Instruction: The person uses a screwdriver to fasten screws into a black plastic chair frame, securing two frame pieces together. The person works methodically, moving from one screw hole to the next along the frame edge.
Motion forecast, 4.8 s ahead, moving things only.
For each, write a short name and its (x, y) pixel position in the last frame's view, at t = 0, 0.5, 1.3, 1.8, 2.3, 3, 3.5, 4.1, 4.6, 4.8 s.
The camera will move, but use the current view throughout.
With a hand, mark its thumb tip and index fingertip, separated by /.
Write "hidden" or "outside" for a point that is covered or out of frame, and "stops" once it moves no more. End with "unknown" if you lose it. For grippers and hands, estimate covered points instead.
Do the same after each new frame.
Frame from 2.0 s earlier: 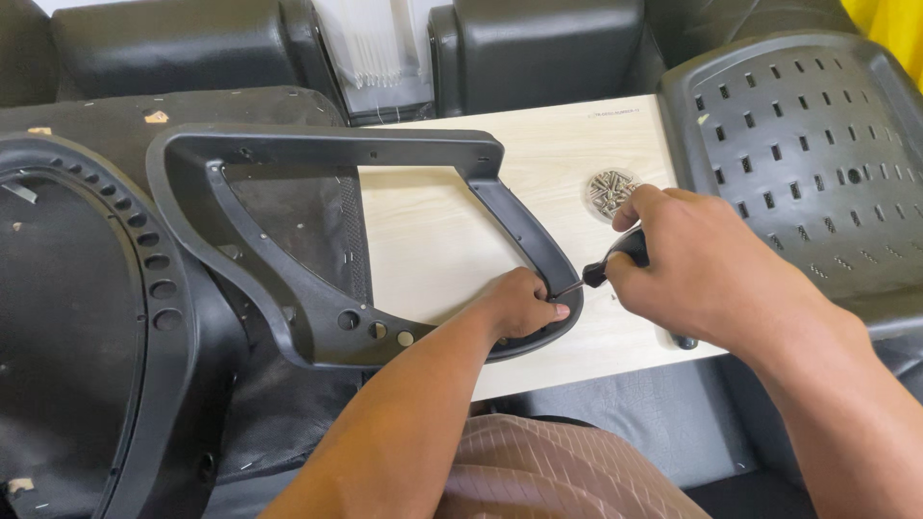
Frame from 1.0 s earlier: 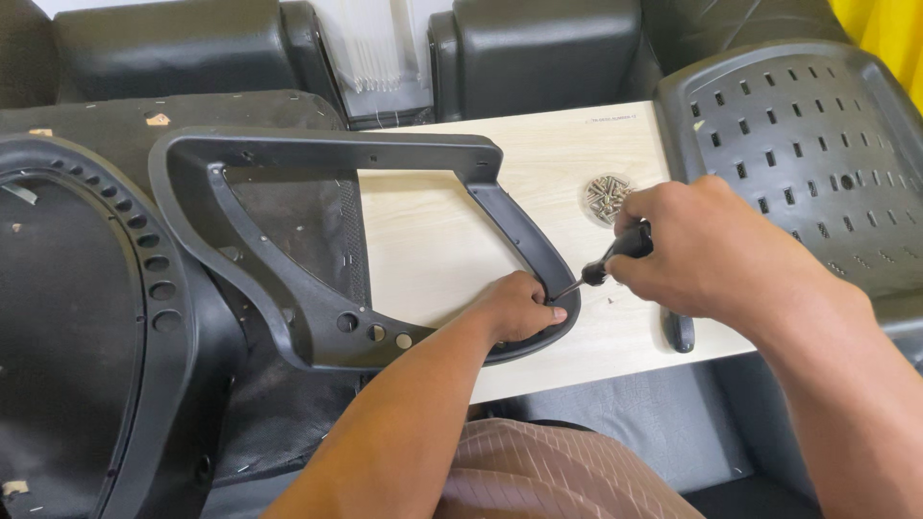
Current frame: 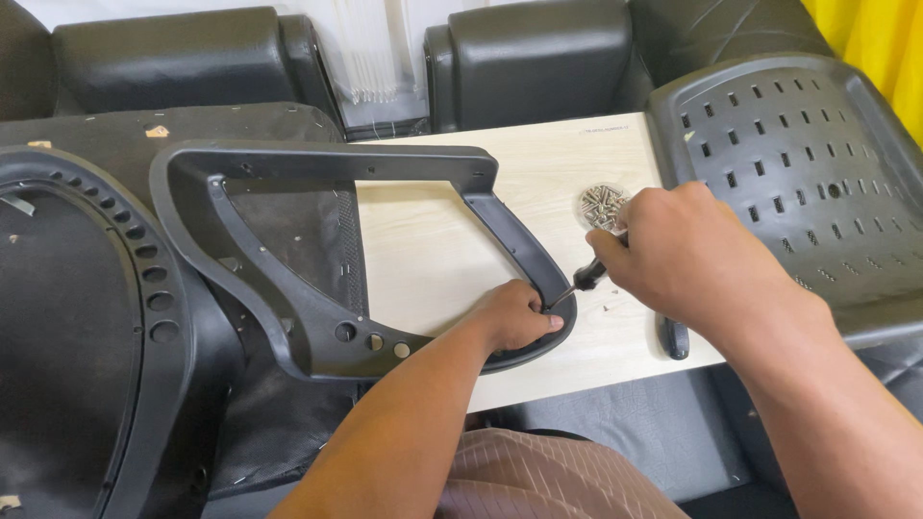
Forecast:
right hand: (602, 241)/(643, 261) (621, 240)/(647, 263) (618, 248)/(637, 227) (612, 250)/(642, 237) (609, 255)/(633, 246) (604, 248)/(636, 252) (612, 246)/(633, 225) (614, 245)/(623, 223) (603, 243)/(615, 222) (624, 252)/(635, 242)

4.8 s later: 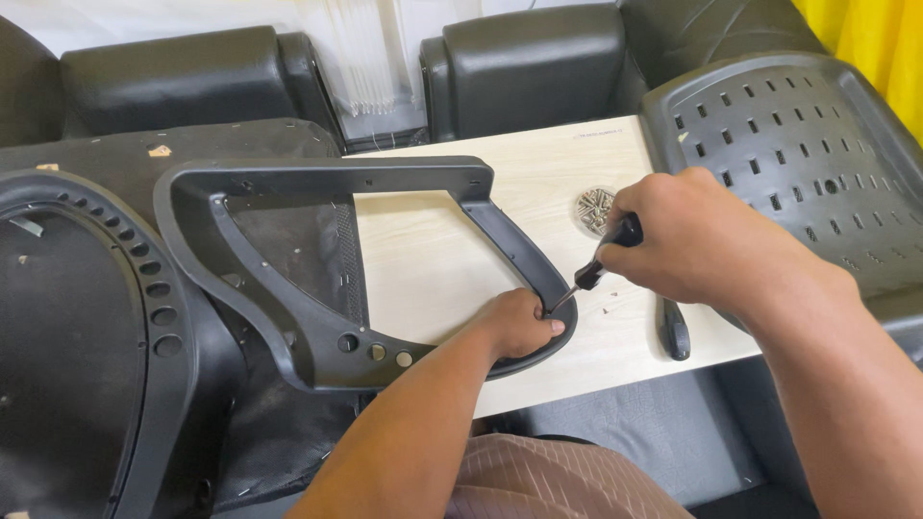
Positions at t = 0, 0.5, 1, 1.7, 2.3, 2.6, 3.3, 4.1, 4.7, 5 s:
black plastic chair armrest frame: (366, 179) (371, 179) (368, 181) (368, 183) (372, 183) (375, 182) (367, 187) (378, 192) (411, 181) (410, 179)
black-handled screwdriver: (594, 271) (598, 274) (600, 268) (597, 284) (594, 284) (604, 283) (610, 241) (563, 265) (559, 270) (561, 274)
left hand: (561, 329)/(542, 327) (563, 331)/(541, 332) (561, 330)/(539, 326) (562, 331)/(543, 320) (565, 333)/(543, 321) (565, 334)/(546, 325) (563, 332)/(548, 308) (592, 382)/(550, 348) (565, 420)/(526, 379) (553, 433)/(508, 393)
right hand: (615, 254)/(627, 245) (623, 250)/(635, 236) (631, 256)/(624, 217) (611, 257)/(636, 269) (598, 271)/(628, 246) (610, 255)/(639, 262) (631, 241)/(652, 245) (584, 311)/(596, 288) (575, 313)/(594, 286) (580, 324)/(592, 292)

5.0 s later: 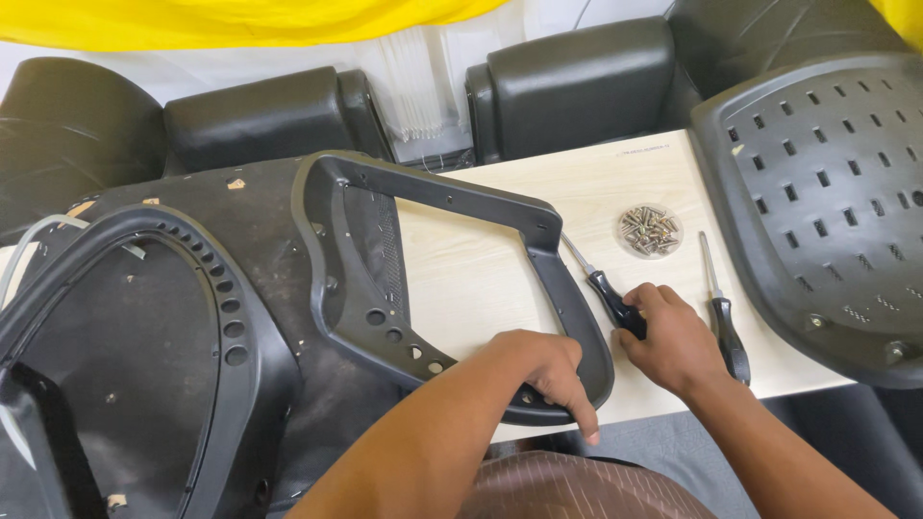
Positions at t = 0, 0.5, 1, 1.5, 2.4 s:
left hand: (587, 444)/(546, 403) (589, 352)/(567, 353) (560, 313)/(552, 314) (562, 315)/(553, 314) (554, 315)/(563, 325)
right hand: (621, 336)/(633, 303) (633, 326)/(635, 308) (675, 335)/(674, 322) (653, 328)/(651, 323) (570, 314)/(565, 312)

